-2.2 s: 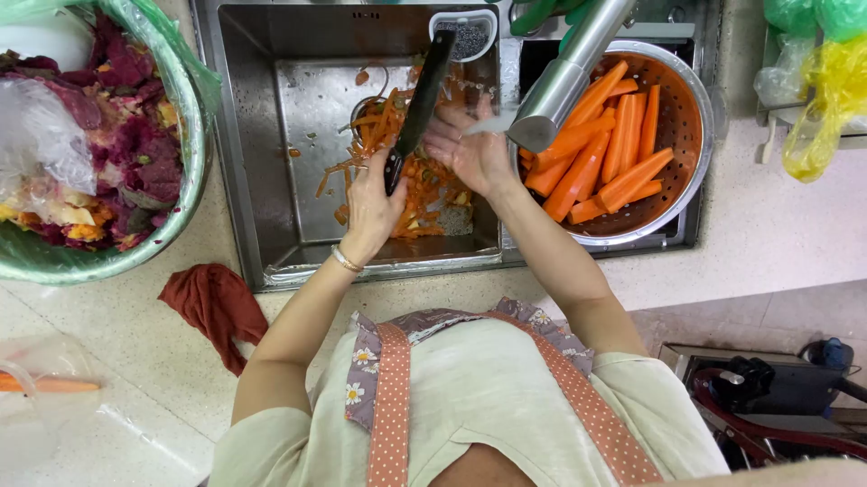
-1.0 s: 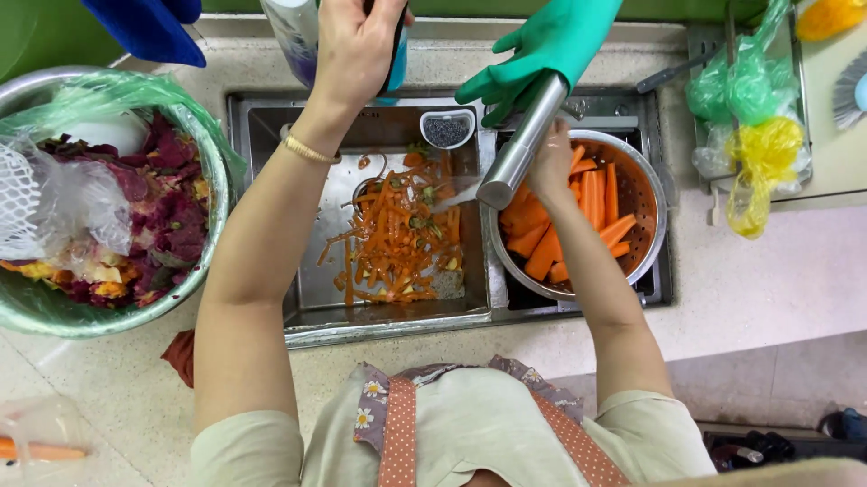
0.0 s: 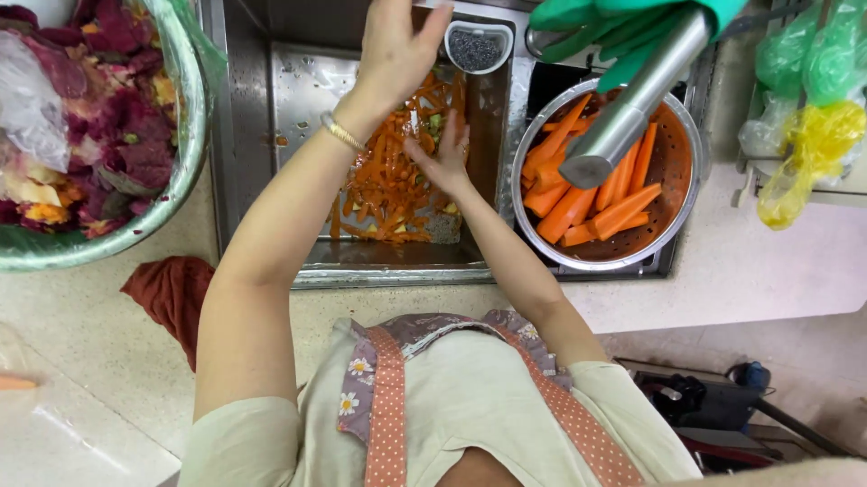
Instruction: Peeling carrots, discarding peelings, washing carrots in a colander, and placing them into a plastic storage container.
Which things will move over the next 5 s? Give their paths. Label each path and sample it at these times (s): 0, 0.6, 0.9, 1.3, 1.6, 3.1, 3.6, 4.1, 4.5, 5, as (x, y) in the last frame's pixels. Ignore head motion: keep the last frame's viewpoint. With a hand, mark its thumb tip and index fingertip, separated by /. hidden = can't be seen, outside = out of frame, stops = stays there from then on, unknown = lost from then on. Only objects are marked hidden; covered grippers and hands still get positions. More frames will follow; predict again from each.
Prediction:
large bunch of carrot peelings: (396, 169) (392, 204) (383, 212) (332, 192) (215, 131) (93, 136) (106, 150) (120, 182) stops
small bunch of carrot peelings: hidden hidden hidden hidden (376, 229) (376, 229) (376, 229) (376, 229) (376, 229) (356, 190)
gray mesh dishcloth: (444, 227) (444, 227) (444, 227) (444, 227) (444, 227) (444, 227) (444, 227) (444, 227) (445, 232) (398, 173)
left hand: (430, 36)/outside (365, 240)/(324, 176) (395, 270)/(348, 219) (353, 269)/(318, 198) (248, 263)/(149, 178) unknown
right hand: (407, 146)/(452, 106) (399, 171)/(436, 146) (370, 232)/(381, 210) (349, 233)/(349, 194) (243, 229)/(241, 155) (85, 162)/outside unknown

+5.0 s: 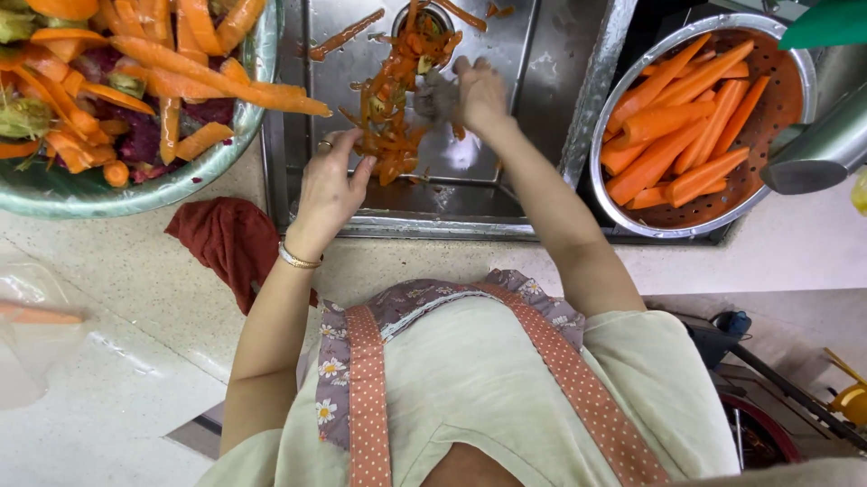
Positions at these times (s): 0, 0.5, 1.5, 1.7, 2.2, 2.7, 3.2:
small bunch of carrot peelings: (393, 115) (393, 117) (364, 75) (373, 52) (396, 2) outside (411, 43)
gray mesh dishcloth: (436, 99) (420, 106) hidden hidden (388, 103) (320, 125) (320, 125)
left hand: (370, 161)/(359, 133) (355, 170)/(347, 145) (356, 155)/(340, 122) (353, 172)/(341, 143) (360, 173)/(349, 144) (357, 171)/(347, 145) (364, 176)/(356, 150)
right hand: (467, 105)/(465, 70) (432, 136)/(438, 114) (352, 176)/(344, 165) (361, 101)/(355, 85) (419, 137)/(404, 126) (335, 51)/(325, 5) (398, 104)/(399, 32)

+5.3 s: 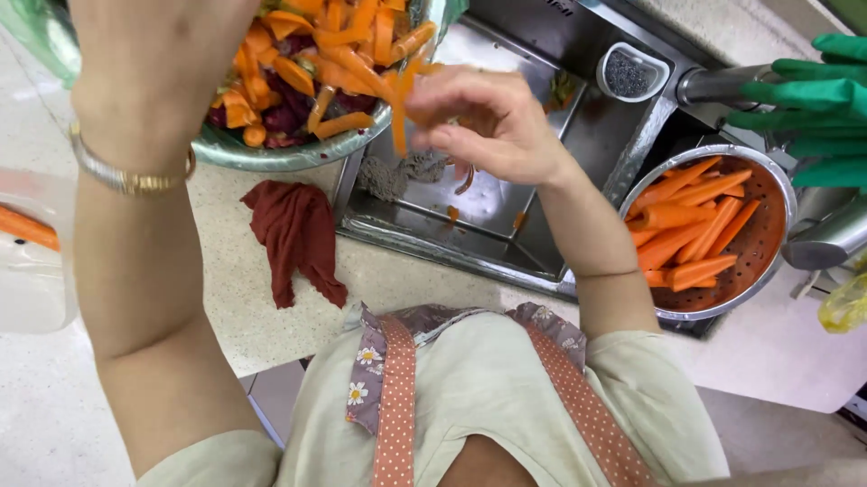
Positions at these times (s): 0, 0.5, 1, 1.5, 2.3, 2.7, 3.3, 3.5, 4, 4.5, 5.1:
gray mesh dishcloth: (393, 173) (405, 177) (460, 225) (466, 170) (431, 165) (386, 184) stops
metal drain strainer basket: (489, 122) (489, 122) (489, 122) (489, 122) (489, 122) (489, 122) (489, 122) (489, 122) (491, 124) (488, 119) (557, 42)
right hand: (433, 127)/(414, 102) (418, 185)/(403, 170) (481, 233)/(463, 219) (487, 186)/(476, 161) (473, 164)/(474, 136) (494, 129)/(519, 104) (461, 144)/(480, 111) (470, 158)/(476, 137) (476, 152)/(486, 141) (484, 138)/(485, 136) (547, 76)/(550, 71)

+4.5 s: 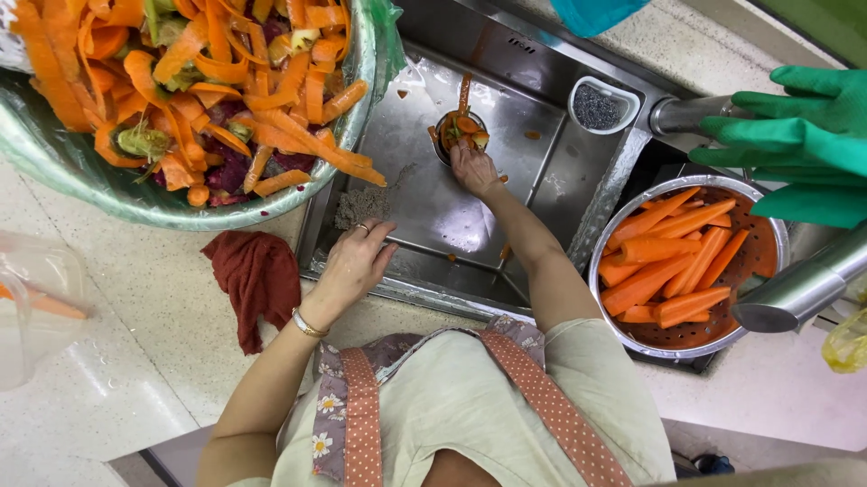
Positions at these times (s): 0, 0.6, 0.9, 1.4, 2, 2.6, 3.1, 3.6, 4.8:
metal drain strainer basket: (461, 137) (512, 78) (423, 173) (49, 151) outside (395, 179) (445, 149) (463, 159) hidden
steel colander of peeled carrots: (688, 265) (688, 265) (688, 265) (688, 265) (688, 265) (688, 265) (688, 265) (688, 265) (417, 175)
left hand: (394, 247)/(393, 226) (434, 250)/(433, 209) (387, 192)/(371, 115) unknown
right hand: (459, 156)/(459, 153) (505, 100)/(507, 96) (472, 157)/(459, 163) (208, 119)/(183, 83) (262, 90)/(233, 48) (390, 194)/(399, 159) (438, 176)/(461, 138) (700, 158)/(698, 149) (479, 212)/(486, 216)

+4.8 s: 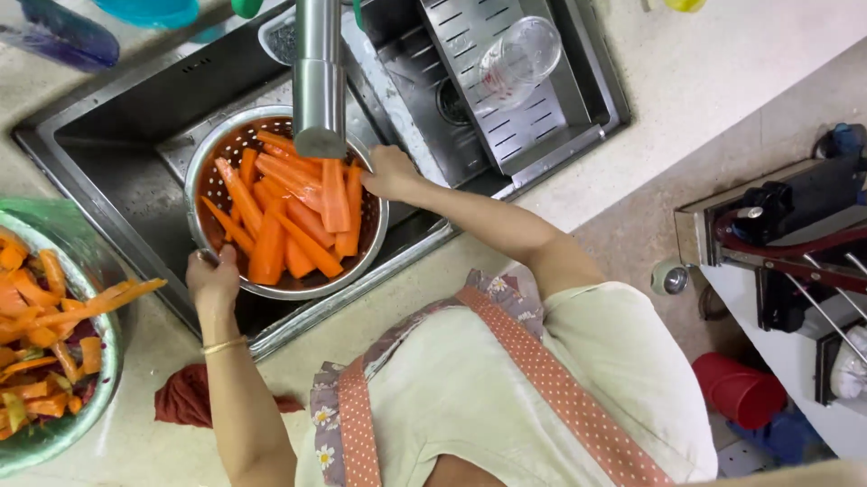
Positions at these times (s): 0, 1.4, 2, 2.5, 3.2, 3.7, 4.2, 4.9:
steel colander of peeled carrots: (286, 203) (322, 199) stops
left hand: (228, 251)/(217, 256) (365, 174)/(373, 167) (337, 178)/(340, 174) (359, 195)/(300, 198) (372, 192)/(320, 155) (377, 207)/(317, 177) (354, 187)/(331, 170) (376, 152)/(374, 134)
right hand: (364, 177)/(376, 173) (392, 145)/(376, 169) (331, 132)/(339, 168) (360, 183)/(397, 152) (361, 173)/(360, 156) (375, 162)/(355, 143) (331, 165)/(331, 161) (267, 161)/(285, 155)

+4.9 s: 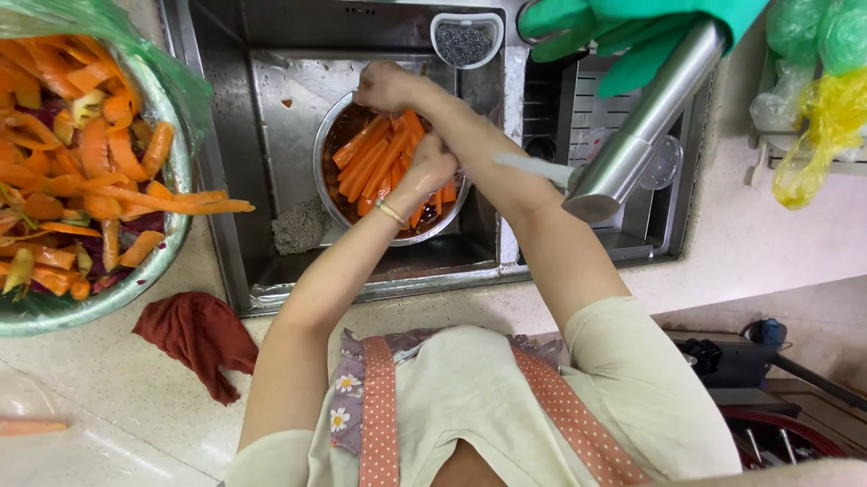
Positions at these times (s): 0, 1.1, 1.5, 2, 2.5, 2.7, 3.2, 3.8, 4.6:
steel colander of peeled carrots: (393, 165) (393, 165) (393, 165) (393, 165) (393, 165) (393, 165) (393, 165) (367, 150) (374, 143)
left hand: (470, 147)/(472, 128) (472, 103)/(455, 103) (465, 103)/(437, 84) (432, 116)/(412, 78) (382, 202)/(327, 140) (389, 197)/(333, 131) (411, 175)/(371, 145) (407, 159)/(412, 118) (393, 162)/(429, 127)
right hand: (352, 98)/(367, 100) (358, 82)/(367, 92) (377, 114)/(376, 96) (392, 105)/(386, 88) (381, 175)/(411, 112) (386, 155)/(402, 89) (373, 153)/(368, 141) (431, 139)/(432, 140) (405, 135)/(401, 137)

